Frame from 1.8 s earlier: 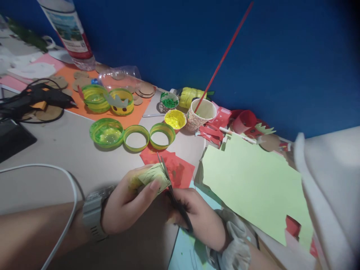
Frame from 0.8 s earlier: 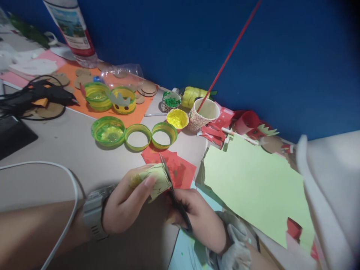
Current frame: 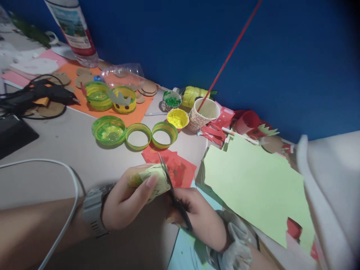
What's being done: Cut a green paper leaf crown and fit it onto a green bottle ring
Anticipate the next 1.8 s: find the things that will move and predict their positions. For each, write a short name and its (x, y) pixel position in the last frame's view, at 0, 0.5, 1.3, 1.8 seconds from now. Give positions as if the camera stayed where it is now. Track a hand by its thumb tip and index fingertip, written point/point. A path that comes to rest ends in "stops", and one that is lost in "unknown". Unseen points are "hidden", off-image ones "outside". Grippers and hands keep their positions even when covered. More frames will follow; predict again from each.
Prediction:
left hand: (152, 175)/(148, 198) (149, 173)/(160, 181) (159, 173)/(153, 195) (151, 177)/(157, 181)
right hand: (160, 213)/(179, 213) (160, 213)/(180, 213) (166, 219)/(177, 214) (160, 213)/(181, 213)

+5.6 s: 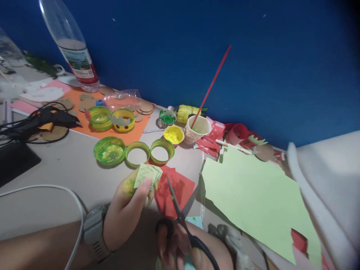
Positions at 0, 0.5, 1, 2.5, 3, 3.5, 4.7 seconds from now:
small folded green paper with zigzag outline: (148, 176) (150, 180) (163, 198) (164, 201) (163, 199) stops
left hand: (149, 177)/(151, 191) (150, 180)/(149, 198) (172, 200)/(168, 223) (174, 201)/(173, 225) (172, 198)/(161, 220) (170, 198)/(158, 220) (166, 195)/(155, 224)

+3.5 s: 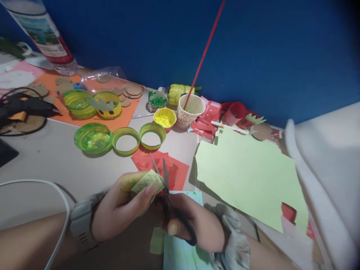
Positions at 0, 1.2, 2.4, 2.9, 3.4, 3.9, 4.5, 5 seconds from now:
small folded green paper with zigzag outline: (150, 182) (146, 182) (148, 184) (143, 183) stops
left hand: (158, 182)/(146, 204) (150, 178)/(142, 208) (155, 182)/(144, 210) (145, 177)/(144, 206) (144, 178)/(138, 204) (145, 178)/(137, 205) (145, 178)/(138, 206) (147, 180)/(141, 207)
right hand: (167, 243)/(165, 229) (162, 238)/(144, 227) (162, 232)/(148, 224) (158, 241)/(152, 232) (160, 242)/(155, 236) (162, 240)/(163, 235) (159, 241)/(152, 233) (159, 238)/(147, 226)

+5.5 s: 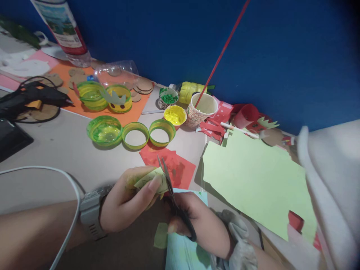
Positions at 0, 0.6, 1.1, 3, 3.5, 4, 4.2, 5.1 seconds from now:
black-handled scissors: (173, 200) (171, 201) (170, 202) hidden hidden hidden (202, 183) (215, 189)
small folded green paper with zigzag outline: (154, 180) (151, 182) (148, 184) (148, 177) (150, 178) (164, 187) (167, 189) (175, 174)
left hand: (161, 176)/(153, 201) (157, 174)/(153, 203) (155, 174)/(152, 202) (151, 167)/(154, 179) (152, 168)/(156, 176) (170, 182)/(161, 199) (171, 186)/(168, 201) (174, 180)/(175, 189)
right hand: (169, 232)/(149, 214) (167, 234)/(152, 222) (163, 232)/(156, 227) unknown

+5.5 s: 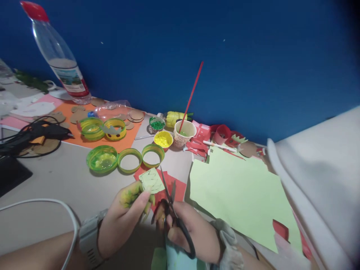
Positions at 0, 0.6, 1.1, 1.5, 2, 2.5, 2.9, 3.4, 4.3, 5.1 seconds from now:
black-handled scissors: (172, 208) (170, 216) stops
small folded green paper with zigzag outline: (152, 181) (159, 189) (160, 192) (161, 194) (160, 194) (160, 194) (161, 194) (161, 194) (160, 194) (163, 193)
left hand: (150, 187)/(149, 201) (156, 196)/(151, 218) (157, 198)/(150, 222) stops
right hand: (166, 234)/(162, 225) (166, 247)/(167, 235) (174, 246)/(166, 239) (175, 253)/(167, 239) (175, 251)/(168, 238) (172, 250)/(171, 237) (173, 253)/(162, 237) (175, 253)/(162, 237) (175, 248)/(165, 237) (172, 250)/(164, 234)

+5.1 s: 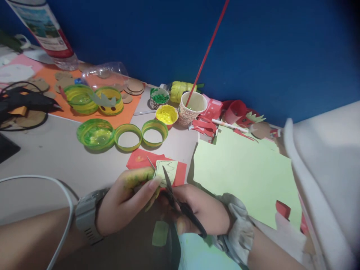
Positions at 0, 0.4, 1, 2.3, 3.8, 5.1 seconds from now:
black-handled scissors: (174, 199) (174, 199) (173, 199) (175, 196) (174, 191) (173, 190)
small folded green paper with zigzag outline: (165, 173) (165, 171) (163, 171) (158, 172) (158, 179) (155, 180)
left hand: (160, 177)/(150, 203) (157, 175)/(151, 200) (156, 175)/(149, 201) (156, 173)/(150, 192) (165, 182)/(160, 204) (160, 176)/(159, 202)
right hand: (176, 234)/(166, 213) (176, 233)/(169, 213) (173, 231)/(169, 213) (173, 224)/(175, 210) (172, 219)/(178, 208) (167, 217)/(171, 210)

